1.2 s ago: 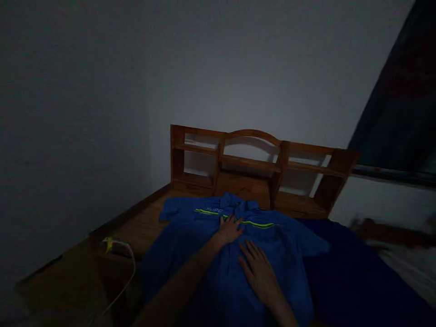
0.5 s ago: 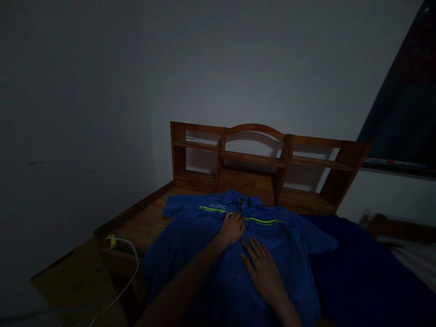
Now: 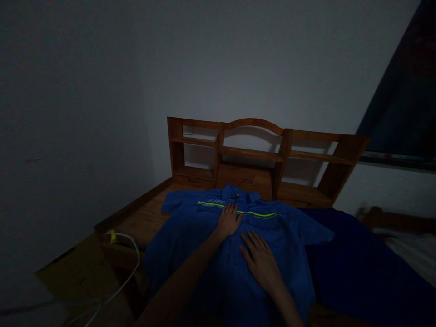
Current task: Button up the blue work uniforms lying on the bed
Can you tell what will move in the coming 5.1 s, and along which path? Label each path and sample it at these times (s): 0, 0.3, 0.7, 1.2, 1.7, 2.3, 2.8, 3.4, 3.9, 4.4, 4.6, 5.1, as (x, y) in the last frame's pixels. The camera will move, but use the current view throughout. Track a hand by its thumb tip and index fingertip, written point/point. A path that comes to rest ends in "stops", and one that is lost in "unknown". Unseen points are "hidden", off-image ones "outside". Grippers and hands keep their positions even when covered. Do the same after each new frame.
blue work shirt with neon stripe: (232, 245) (232, 245) (232, 245) (232, 256) stops
left hand: (241, 215)/(238, 206) (232, 229)/(236, 226) (230, 281)/(238, 277) (243, 294)/(246, 282) (233, 291)/(229, 285) (209, 291)/(217, 294) (227, 269)/(227, 258) (235, 276)/(240, 265) (233, 267)/(230, 267) (236, 262)/(234, 262) (236, 263)/(234, 263) (234, 266)/(234, 263)
right hand: (243, 249)/(242, 234) (247, 248)/(245, 234) (253, 257)/(248, 259) (246, 276)/(246, 271) (249, 280)/(246, 275) (250, 274)/(248, 272) (249, 273)/(247, 273) (247, 277)/(248, 272) (248, 273)/(248, 274) (250, 264)/(247, 260) (242, 267)/(242, 264) (244, 268)/(242, 266)

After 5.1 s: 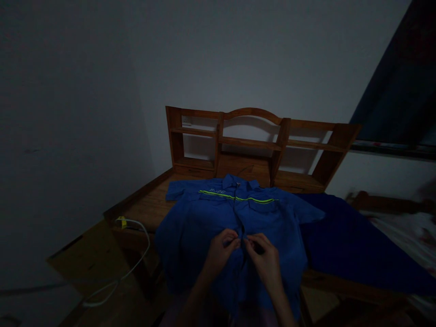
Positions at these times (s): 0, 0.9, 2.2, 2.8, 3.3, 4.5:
blue work shirt with neon stripe: (236, 234) (236, 235) (235, 236) (233, 238) (236, 236) (240, 218)
left hand: (239, 239)/(238, 238) (237, 239)/(240, 239) (243, 243)/(238, 236) (177, 221)/(170, 222) (170, 218)/(168, 219) (203, 174)/(197, 166)
right hand: (248, 240)/(245, 239) (245, 238)/(242, 237) (243, 235)/(243, 237) (297, 237)/(301, 241) (302, 227)/(302, 225) (280, 196)/(285, 188)

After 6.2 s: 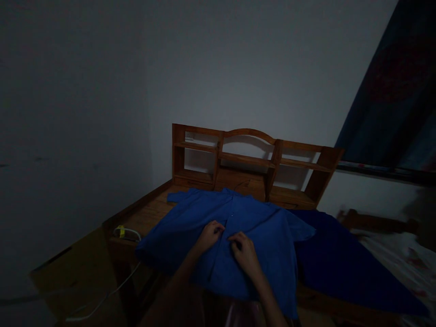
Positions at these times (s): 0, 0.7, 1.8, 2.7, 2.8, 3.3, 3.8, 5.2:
left hand: (222, 230)/(227, 231) (219, 235)/(225, 230) (225, 229)/(228, 229) (229, 229)/(228, 230) (228, 230)/(227, 231) (226, 232)/(224, 233) (226, 231)/(225, 227) (230, 234)/(228, 228)
right hand: (235, 241)/(227, 238) (230, 232)/(227, 230) (235, 229)/(230, 230) (232, 231)/(231, 230) (232, 231)/(231, 230) (231, 232)/(230, 230) (231, 231)/(230, 231) (235, 229)/(233, 232)

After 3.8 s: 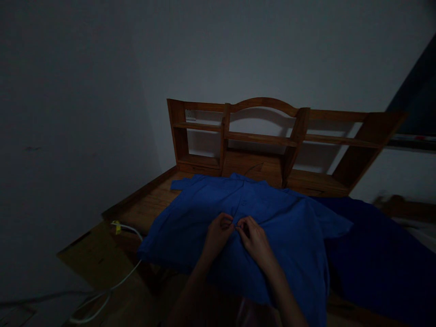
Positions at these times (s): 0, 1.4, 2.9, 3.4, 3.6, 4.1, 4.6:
blue work shirt with neon stripe: (236, 228) (238, 227) (239, 234) (242, 236) (242, 236) (242, 236) (242, 239)
left hand: (234, 226)/(233, 220) (239, 230)/(237, 222) (230, 260)/(224, 248) (221, 270)/(230, 288) unknown
right hand: (241, 227)/(239, 227) (245, 224)/(243, 227) (324, 264)/(331, 260) (353, 271)/(361, 270) (333, 296)/(333, 284) (250, 312)/(245, 294) (251, 300)/(243, 295)

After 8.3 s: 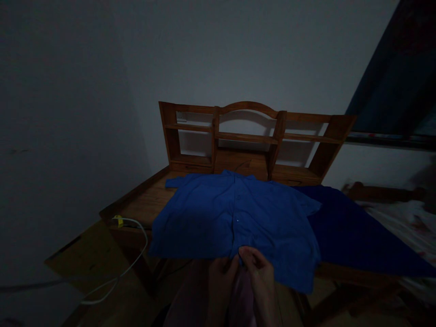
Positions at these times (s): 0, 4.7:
blue work shirt with neon stripe: (234, 217) (235, 196)
left hand: (241, 259)/(240, 263) (165, 163)/(172, 160)
right hand: (245, 251)/(242, 251) (329, 178)/(319, 172)

